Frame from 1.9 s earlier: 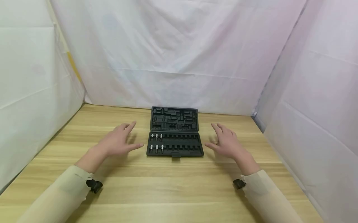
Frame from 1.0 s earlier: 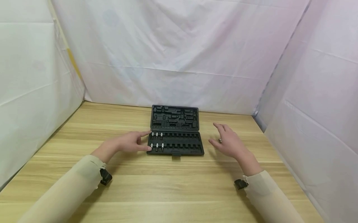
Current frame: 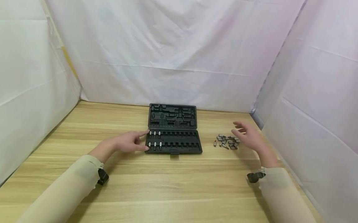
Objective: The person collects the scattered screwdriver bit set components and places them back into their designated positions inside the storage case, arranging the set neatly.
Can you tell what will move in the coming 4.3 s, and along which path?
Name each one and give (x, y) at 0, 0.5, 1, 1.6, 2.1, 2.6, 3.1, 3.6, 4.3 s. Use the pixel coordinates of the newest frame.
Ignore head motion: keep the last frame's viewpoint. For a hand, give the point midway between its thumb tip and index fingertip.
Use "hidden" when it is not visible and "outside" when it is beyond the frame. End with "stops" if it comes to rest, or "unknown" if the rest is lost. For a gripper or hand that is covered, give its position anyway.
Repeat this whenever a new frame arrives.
silver screwdriver bit socket: (237, 141) (237, 141) (237, 141) (238, 141) (239, 142) (242, 142) (232, 135) (214, 127) (195, 123)
right hand: (234, 127) (243, 139) (241, 142) (241, 143) (242, 143) (246, 144) (236, 137) (217, 127) (195, 121)

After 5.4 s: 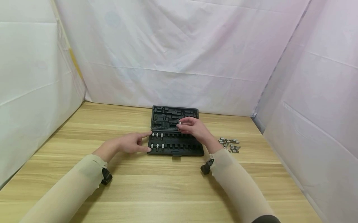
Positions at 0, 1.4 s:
silver screwdriver bit socket: (179, 124) (167, 133)
right hand: (179, 125) (166, 133)

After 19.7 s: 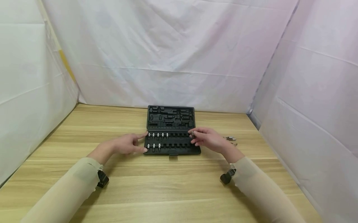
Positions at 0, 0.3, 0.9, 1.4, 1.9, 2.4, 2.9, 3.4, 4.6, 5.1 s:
silver screwdriver bit socket: (191, 135) (187, 133) (182, 131) (178, 131) (175, 131) (173, 133) stops
right hand: (192, 133) (187, 134) (181, 132) (177, 131) (175, 131) (172, 133) stops

